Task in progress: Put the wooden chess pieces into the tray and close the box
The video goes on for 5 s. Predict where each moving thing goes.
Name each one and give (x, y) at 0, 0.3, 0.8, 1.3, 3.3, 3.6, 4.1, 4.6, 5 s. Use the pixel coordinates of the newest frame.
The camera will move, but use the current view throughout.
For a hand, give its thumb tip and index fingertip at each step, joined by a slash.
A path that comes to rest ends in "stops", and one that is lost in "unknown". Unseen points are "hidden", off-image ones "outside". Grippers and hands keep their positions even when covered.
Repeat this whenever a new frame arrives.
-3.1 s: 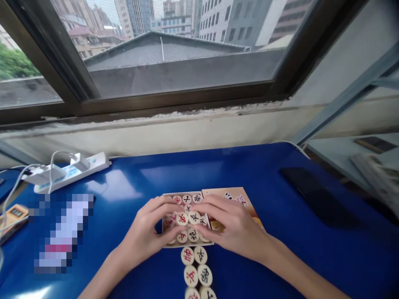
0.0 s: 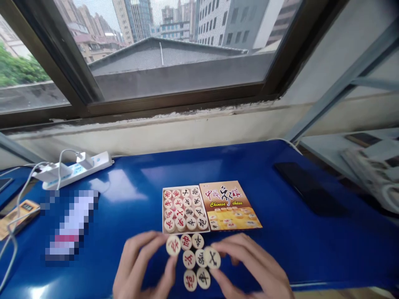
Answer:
wooden piece with red cannon character: (173, 245) (181, 195) (176, 203) (170, 210) stops
wooden piece with black advisor character: (212, 258) (194, 195) (189, 203) (200, 207) stops
wooden piece with red cannon character: (190, 280) (190, 280) hidden hidden (194, 247) (182, 191) (177, 202) (179, 210) (179, 211)
wooden piece with black chariot character: (203, 278) (203, 278) hidden hidden (209, 242) (193, 191) (188, 203) (190, 210) (189, 211)
left hand: (165, 242)/(167, 231) (177, 200)/(178, 193) (172, 204)/(173, 197) (171, 210)/(177, 206) (193, 244)/(191, 228) (182, 195)/(181, 187) (178, 204)/(177, 196) (176, 204)/(181, 205) (169, 193)/(174, 197)
right hand: (217, 254)/(212, 246) (198, 199)/(195, 193) (193, 205)/(189, 199) (197, 205)/(190, 205) (216, 239)/(210, 228) (197, 196)/(195, 190) (191, 204)/(187, 200) (196, 203)/(187, 209) (198, 198)/(190, 201)

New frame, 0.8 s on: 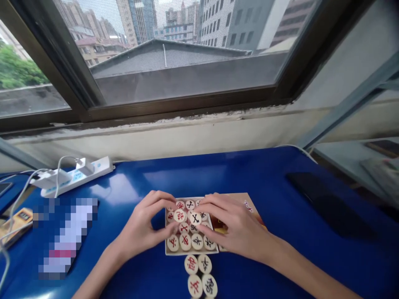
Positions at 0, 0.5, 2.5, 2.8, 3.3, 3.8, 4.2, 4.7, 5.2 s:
wooden piece with red cannon character: (180, 216) (173, 224) (172, 228) stops
wooden piece with black advisor character: (195, 218) (206, 222) (206, 227) stops
wooden piece with red cannon character: hidden hidden (202, 278) (188, 207) (181, 216) (184, 226) stops
wooden piece with black chariot character: hidden hidden (219, 273) (200, 207) (194, 217) (196, 226) stops
left hand: (176, 220)/(177, 213) (175, 227)/(181, 222) (201, 275)/(199, 255) (188, 213)/(187, 203) (183, 219)/(182, 210) (180, 219)/(186, 220) (173, 208)/(179, 211) (156, 191)/(152, 206) (151, 190)/(147, 209)
right hand: (200, 223)/(196, 215) (204, 223)/(196, 222) (228, 270)/(222, 256) (205, 215)/(203, 207) (197, 220)/(193, 215) (203, 219)/(193, 225) (205, 214)/(196, 217) (209, 204)/(203, 209) (209, 205)/(206, 213)

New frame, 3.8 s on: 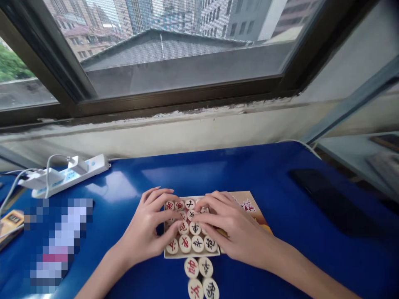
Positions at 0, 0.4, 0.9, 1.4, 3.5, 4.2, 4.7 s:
wooden piece with red soldier character: (196, 290) (196, 290) (196, 290) (196, 290) (180, 252) (168, 208) (170, 215)
wooden piece with black elephant character: (211, 289) (211, 289) (211, 289) (211, 289) (219, 266) (201, 210) (204, 214)
left hand: (179, 221)/(185, 222) (172, 209)/(177, 212) (152, 192)/(149, 208) (147, 191)/(143, 212) (177, 263)/(177, 247) (165, 213)/(167, 205) (166, 220)/(177, 212)
right hand: (203, 221)/(192, 227) (205, 216)/(195, 219) (209, 205)/(203, 211) (210, 206)/(206, 214) (225, 278)/(220, 263) (204, 215)/(202, 208) (208, 216)/(196, 212)

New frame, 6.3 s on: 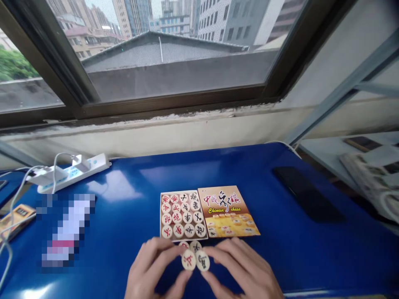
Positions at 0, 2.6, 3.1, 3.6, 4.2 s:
wooden piece with red soldier character: (188, 260) (176, 207) stops
wooden piece with black horse character: (203, 261) (185, 206) stops
wooden piece with red general character: (184, 246) hidden (184, 236) (176, 197) (168, 197)
wooden piece with black soldier character: (196, 246) (197, 249) (196, 236) (187, 195) (193, 195)
right hand: (208, 262)/(202, 255) (203, 260)/(198, 244) (203, 241)/(198, 232) (191, 199)/(189, 193) (196, 196)/(193, 192)

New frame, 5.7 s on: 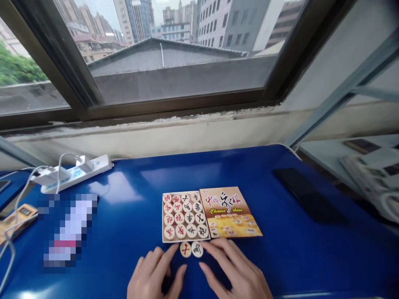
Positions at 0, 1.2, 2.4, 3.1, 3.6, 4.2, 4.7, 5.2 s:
wooden piece with red advisor character: hidden (181, 191) (177, 197) stops
wooden piece with black horse character: (197, 249) (191, 186) (186, 195) stops
right hand: (208, 260)/(201, 244) (195, 192)/(193, 185) (190, 196)/(184, 192) (195, 195)/(185, 194) (194, 198)/(183, 195) (197, 198)/(183, 192) (196, 195)/(184, 193) (202, 190)/(191, 186)

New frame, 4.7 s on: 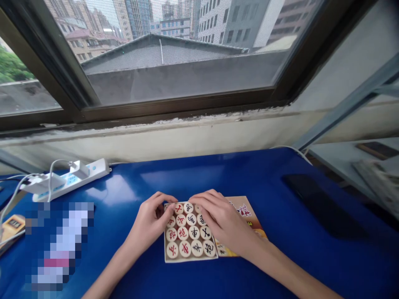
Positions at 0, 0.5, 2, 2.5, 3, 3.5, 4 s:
Chinese chess box lid: (241, 219) (241, 219) (229, 237) (188, 230) stops
left hand: (175, 204)/(178, 205) (167, 197)/(171, 197) outside/(216, 277) (167, 282)/(172, 255) (166, 228)/(169, 218) (174, 210)/(174, 212) (173, 215)/(178, 208)
right hand: (201, 208)/(188, 204) (208, 203)/(195, 198) (248, 278)/(254, 255) (209, 263)/(203, 238) (208, 242)/(194, 219) (197, 223)/(187, 207) (202, 220)/(192, 207)

